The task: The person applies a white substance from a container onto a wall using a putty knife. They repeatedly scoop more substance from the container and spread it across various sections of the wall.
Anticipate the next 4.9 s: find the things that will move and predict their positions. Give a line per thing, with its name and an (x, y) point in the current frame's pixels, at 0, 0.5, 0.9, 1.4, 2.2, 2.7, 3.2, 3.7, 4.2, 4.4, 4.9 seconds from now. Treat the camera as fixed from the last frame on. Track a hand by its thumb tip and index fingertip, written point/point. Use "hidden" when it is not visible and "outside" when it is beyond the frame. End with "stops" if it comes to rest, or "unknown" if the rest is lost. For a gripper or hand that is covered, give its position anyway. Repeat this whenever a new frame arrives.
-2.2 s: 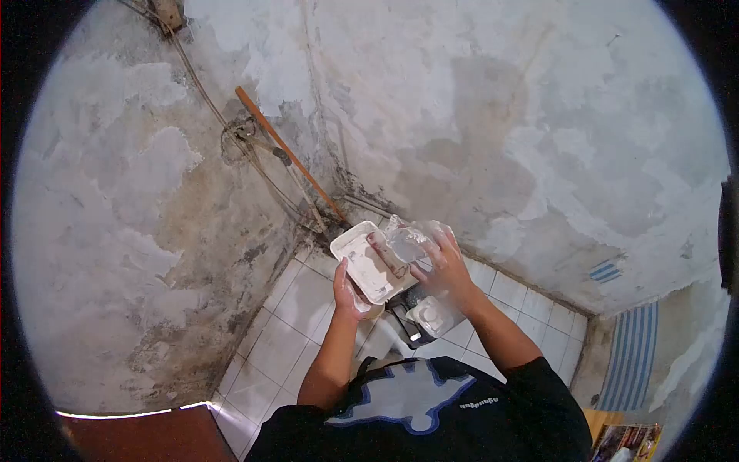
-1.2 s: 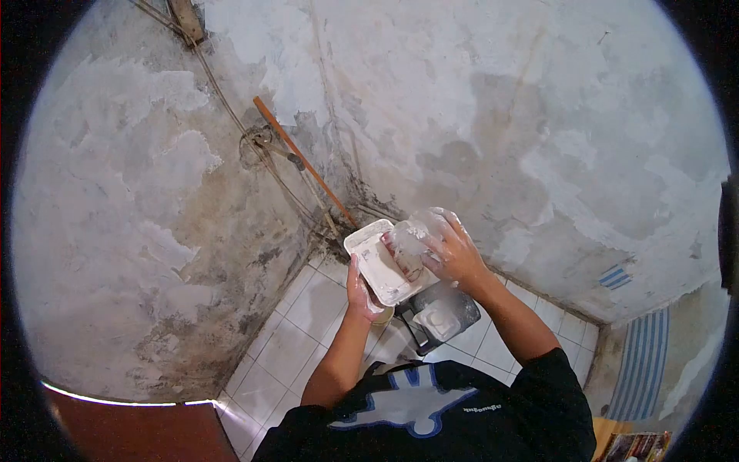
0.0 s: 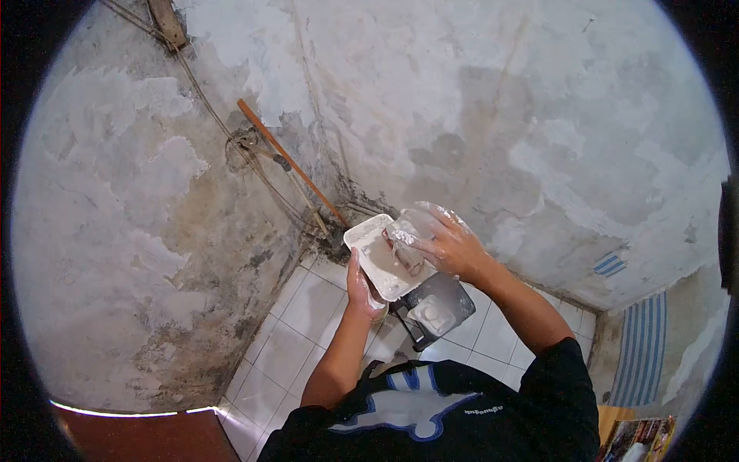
white plaster tray with putty knife: (387, 258) (388, 259) (383, 267) (336, 285) (334, 314) (334, 317) (335, 312) (336, 282) (340, 275) (344, 276) (361, 284)
small clear plastic cup: (416, 226) (413, 237) (415, 235) (406, 242) (376, 305) (375, 307) (373, 299) (385, 259) (375, 267) (379, 269) (399, 276)
left hand: (355, 249)/(382, 237) (358, 250)/(383, 240) (357, 260)/(379, 250) (316, 285)/(331, 277) (320, 314)/(327, 312) (321, 317)/(326, 316) (323, 313)/(328, 311) (319, 285)/(328, 279) (324, 278)/(337, 269) (327, 278)/(340, 269) (344, 284)/(357, 277)
right hand: (425, 252)/(404, 239) (421, 260)/(395, 250) (422, 256)/(410, 225) (397, 253)/(411, 234) (376, 312)/(380, 297) (375, 313)/(374, 302) (371, 305)/(376, 297) (379, 269)/(385, 253) (379, 285)/(374, 267) (383, 290)/(375, 275) (397, 292)/(397, 271)

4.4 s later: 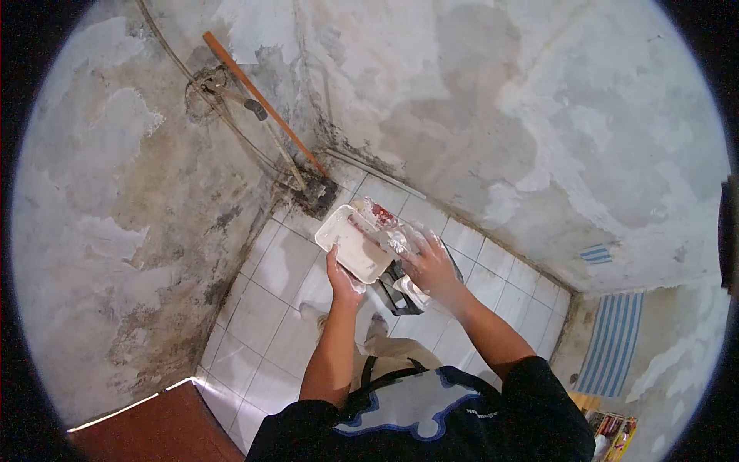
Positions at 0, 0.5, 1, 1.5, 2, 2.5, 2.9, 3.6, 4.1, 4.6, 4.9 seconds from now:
white plaster tray with putty knife: (353, 244) (371, 253) (375, 258) (372, 276) (368, 272) (342, 259) (331, 223) (310, 200) (312, 198) (319, 200) (333, 208)
small clear plastic cup: (401, 239) (422, 249) (450, 258) (439, 261) (438, 257) (438, 257) (438, 257) hidden hidden hidden hidden
clear rectangular plastic container: (412, 290) (412, 290) (412, 290) (412, 290) (415, 280) (412, 272) (377, 234) (338, 189) (337, 186) (348, 187) (367, 202)
left hand: (333, 247)/(346, 235) (352, 254)/(364, 244) (359, 254)/(368, 251) (356, 269)/(364, 268) (353, 265)/(360, 265) (324, 256)/(334, 254) (313, 220)/(327, 220) (295, 196)/(312, 198) (296, 193)/(316, 192) (300, 194)/(321, 195) (315, 201)/(333, 202)
right hand: (404, 266)/(397, 248) (419, 268)/(423, 244) (443, 264)/(453, 260) (432, 267)/(437, 265) (417, 293)/(417, 283) (420, 272)/(422, 267) (374, 236)/(375, 218) (315, 205)/(308, 179) (318, 202)/(309, 175) (337, 196)/(344, 166) (356, 203)/(365, 190)

